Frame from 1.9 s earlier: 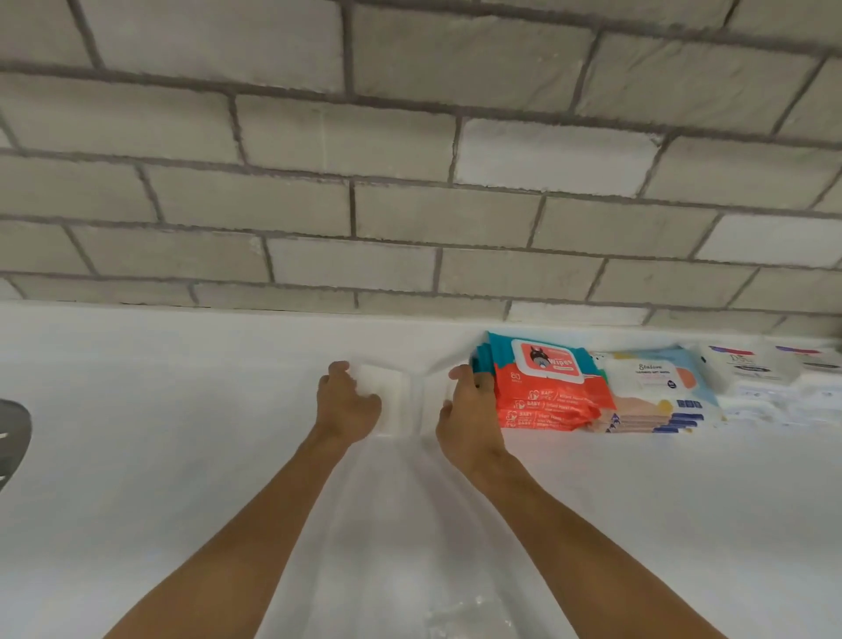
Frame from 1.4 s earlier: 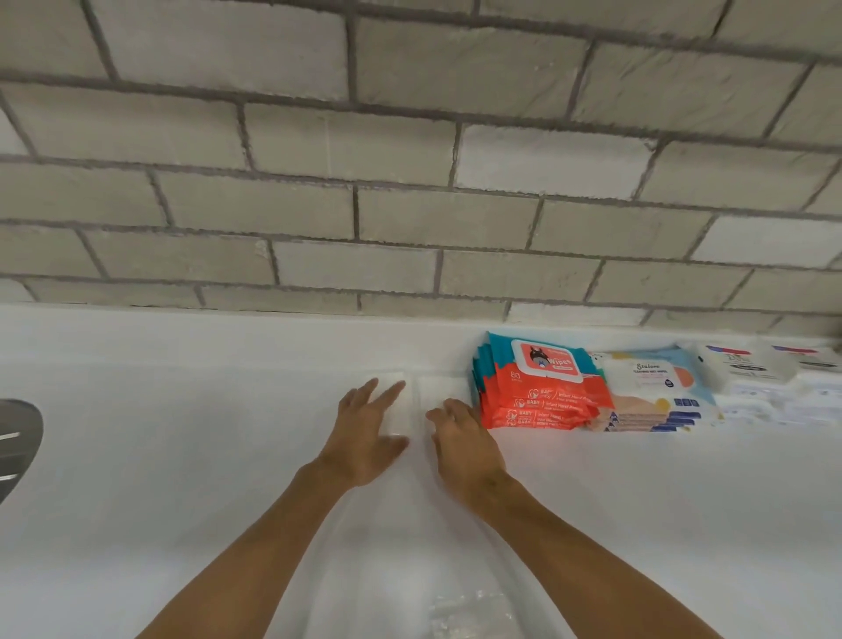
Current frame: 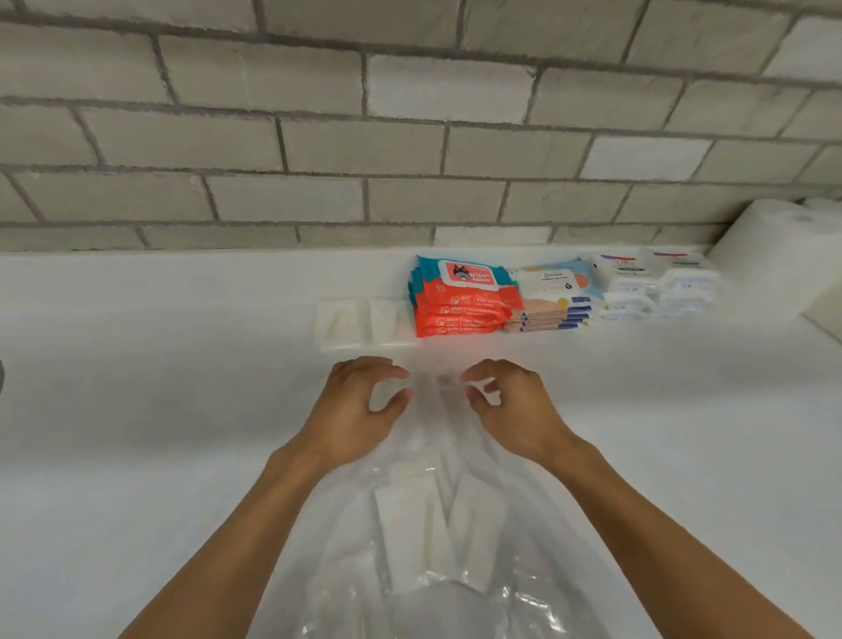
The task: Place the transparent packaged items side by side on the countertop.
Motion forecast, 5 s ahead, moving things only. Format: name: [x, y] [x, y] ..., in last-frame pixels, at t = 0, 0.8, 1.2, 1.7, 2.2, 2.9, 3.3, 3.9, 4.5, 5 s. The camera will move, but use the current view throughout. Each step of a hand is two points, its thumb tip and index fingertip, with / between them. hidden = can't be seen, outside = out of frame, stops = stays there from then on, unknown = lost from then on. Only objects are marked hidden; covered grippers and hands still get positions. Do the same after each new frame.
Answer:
clear-wrapped white napkin packet: [537, 606] outside outside [568, 602] [459, 500] [396, 487] [356, 442] [294, 322] [336, 309] [339, 317]
clear-wrapped white napkin packet: [478, 530] [478, 530] [478, 530] [478, 530] [478, 530] [502, 532] [472, 457] [389, 310] [374, 311] [382, 314]
left hand: [407, 390]/[409, 373] [507, 572]/[520, 554] [520, 600]/[523, 562] [586, 634]/[552, 544] [452, 512]/[475, 499] [391, 476]/[406, 460] [343, 425]/[362, 399] [284, 342]/[282, 313] [372, 323]/[349, 317] [351, 339]/[339, 315]
right hand: [468, 388]/[460, 380] outside/[531, 552] outside/[555, 563] [567, 589]/[556, 575] [517, 505]/[533, 492] [506, 513]/[522, 507] [481, 434]/[484, 415] [389, 296]/[409, 256] [385, 299]/[386, 281] [389, 342]/[381, 313]

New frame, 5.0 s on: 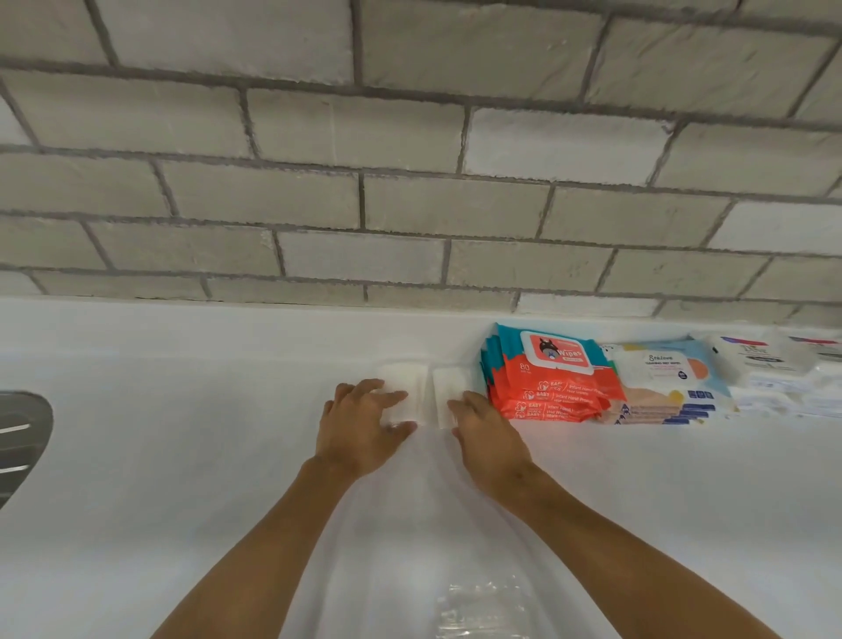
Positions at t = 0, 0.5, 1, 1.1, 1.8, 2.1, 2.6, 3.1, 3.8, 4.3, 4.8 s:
clear-wrapped white napkin packet: [482, 615] [482, 615] [482, 615] [482, 615] outside [414, 595] [381, 575] [392, 582] [375, 429] [391, 383] [399, 390]
clear-wrapped white napkin packet: hidden hidden hidden hidden hidden outside outside [516, 605] [465, 433] [450, 387] [452, 388]
left hand: [415, 420]/[402, 387] [420, 427]/[400, 391] [433, 481]/[430, 449] [446, 525]/[444, 492] outside/[446, 604] [413, 631]/[413, 638] [367, 601]/[378, 608] [377, 596]/[385, 592] [365, 437]/[372, 422] [381, 368]/[370, 367] [410, 388]/[373, 355]
right hand: [458, 426]/[450, 388] [458, 433]/[455, 403] [482, 482]/[473, 467] [498, 516]/[488, 503] outside outside/[534, 619] outside/[530, 572] [507, 638]/[519, 599] [462, 444]/[481, 397] [457, 388]/[454, 369] [451, 437]/[445, 404]

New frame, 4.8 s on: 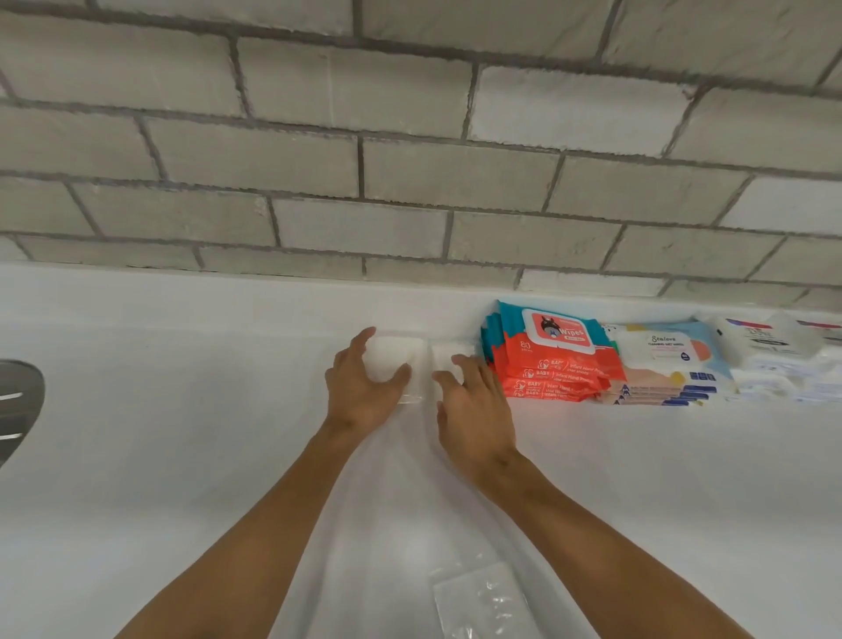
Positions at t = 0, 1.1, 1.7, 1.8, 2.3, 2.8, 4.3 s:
clear-wrapped white napkin packet: [397, 366] [399, 388] stops
clear-wrapped white napkin packet: outside outside outside outside outside outside [399, 585]
clear-wrapped white napkin packet: [483, 603] [483, 603] [483, 603] [483, 603] [483, 603] [483, 603] outside
left hand: [408, 364]/[372, 330] [423, 544]/[418, 492] outside outside outside outside outside
right hand: [448, 414]/[443, 380] [491, 526]/[484, 493] outside outside outside outside outside/[534, 630]

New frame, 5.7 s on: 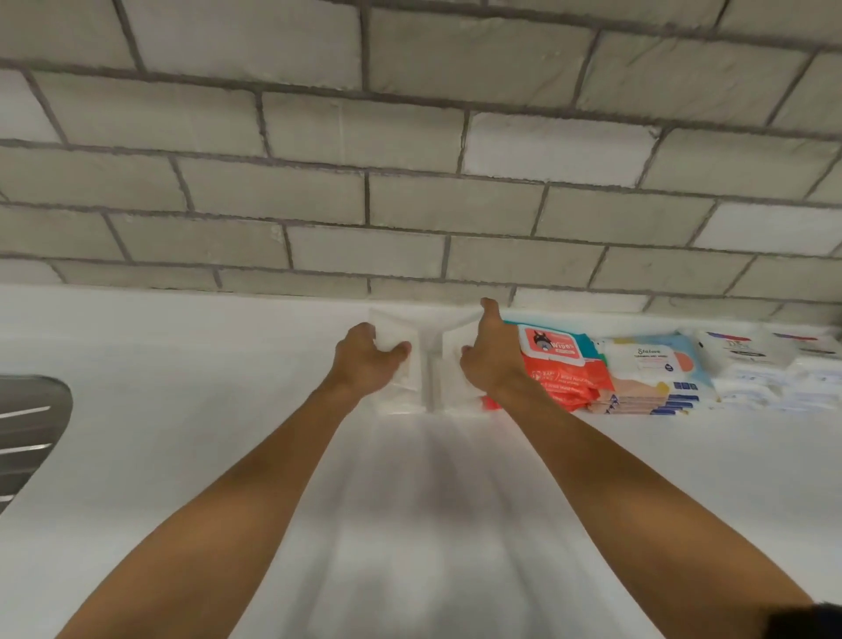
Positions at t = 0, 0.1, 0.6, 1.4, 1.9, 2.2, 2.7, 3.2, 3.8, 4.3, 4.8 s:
clear-wrapped white napkin packet: [399, 349] [399, 361] [406, 382] [408, 380] [406, 380] [403, 381] [396, 377] [378, 368] [281, 366] [230, 366] [211, 370]
clear-wrapped white napkin packet: [458, 353] [453, 363] [441, 381] [458, 379] stops
left hand: [407, 339]/[377, 333] [407, 344]/[376, 337] [399, 368]/[369, 359] [394, 365]/[376, 382] [388, 364]/[368, 374] [380, 365]/[362, 382] [377, 367]/[360, 387] [357, 362]/[350, 393] [236, 363]/[245, 378] [178, 363]/[188, 353] [165, 373]/[162, 354]
right hand: [468, 348]/[483, 305] [462, 350]/[477, 308] [441, 368]/[444, 345] [420, 411]/[428, 401] [394, 416]/[392, 414] [390, 414]/[390, 411] [402, 388]/[409, 375] [378, 376]/[395, 371] [283, 377]/[291, 375] [219, 374]/[238, 371] [206, 373]/[222, 378]

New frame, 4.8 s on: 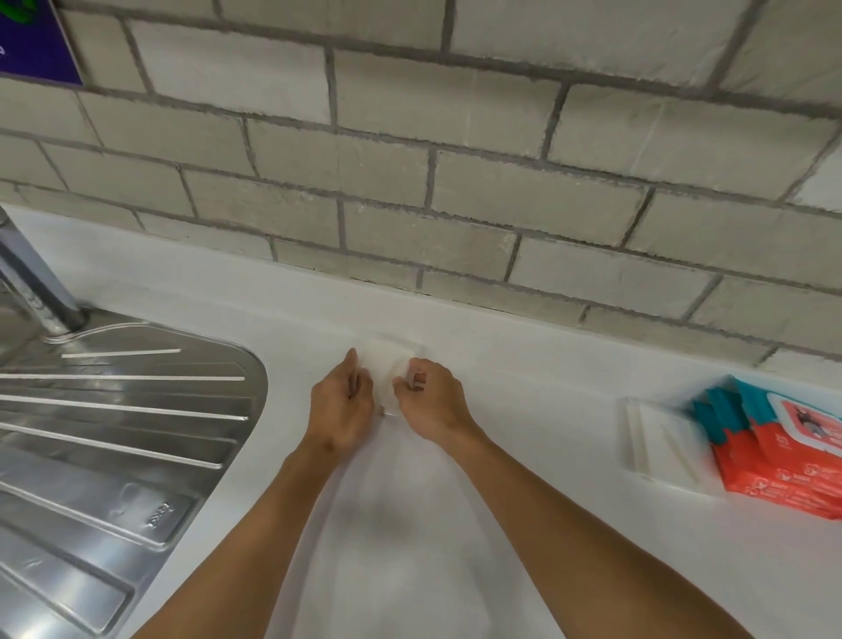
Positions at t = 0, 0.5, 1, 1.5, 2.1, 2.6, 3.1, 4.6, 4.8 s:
clear-wrapped white napkin packet: [385, 370] [403, 364] [390, 377] stops
clear-wrapped white napkin packet: [672, 447] [672, 447] [672, 447] [675, 445] [629, 433] [548, 414] [503, 402] [445, 387] [444, 390]
left hand: [360, 371]/[352, 348] [403, 358]/[401, 329] [636, 445]/[622, 413] [664, 454]/[631, 419] [607, 445]/[590, 426] [531, 424]/[507, 400] [489, 408]/[463, 383] [375, 371]/[367, 365] [377, 364]/[369, 342]
right hand: [399, 379]/[407, 385] [493, 407]/[482, 400] [719, 495]/[720, 485] [718, 493]/[705, 483] [666, 473]/[650, 479] [561, 439]/[583, 465] [510, 441]/[527, 439] [444, 423]/[461, 387] [471, 415]/[472, 397]

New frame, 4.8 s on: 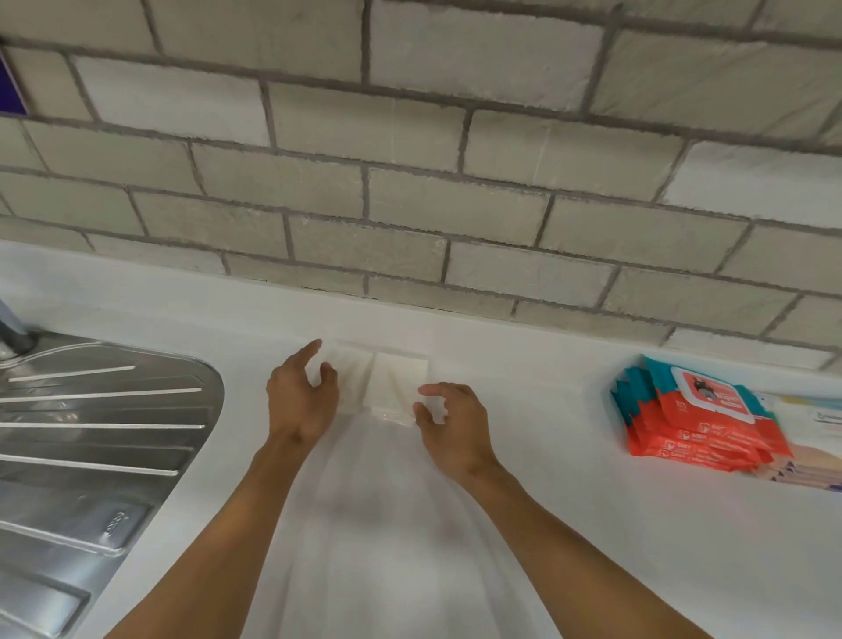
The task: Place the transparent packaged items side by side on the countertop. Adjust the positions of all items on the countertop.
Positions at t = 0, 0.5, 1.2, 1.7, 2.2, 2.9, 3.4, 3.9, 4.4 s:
stack of orange and teal wipe packs: [704, 418] [704, 418] [716, 421] [709, 416] [698, 413] [625, 399] [615, 399] [560, 391] [528, 384]
left hand: [327, 364]/[319, 345] [502, 396]/[515, 381] [733, 433]/[686, 390] [702, 395]/[644, 372] [696, 390]/[641, 367] [607, 378]/[574, 362] [593, 378]/[570, 369] [530, 371]/[518, 363] [483, 374]/[481, 362]
right hand: [416, 405]/[417, 389] [583, 442]/[580, 432] [792, 471]/[789, 472] [757, 434]/[758, 443] [739, 423]/[714, 425] [661, 408]/[648, 438] [644, 389]/[640, 404] [583, 385]/[578, 399] [549, 381]/[543, 394]

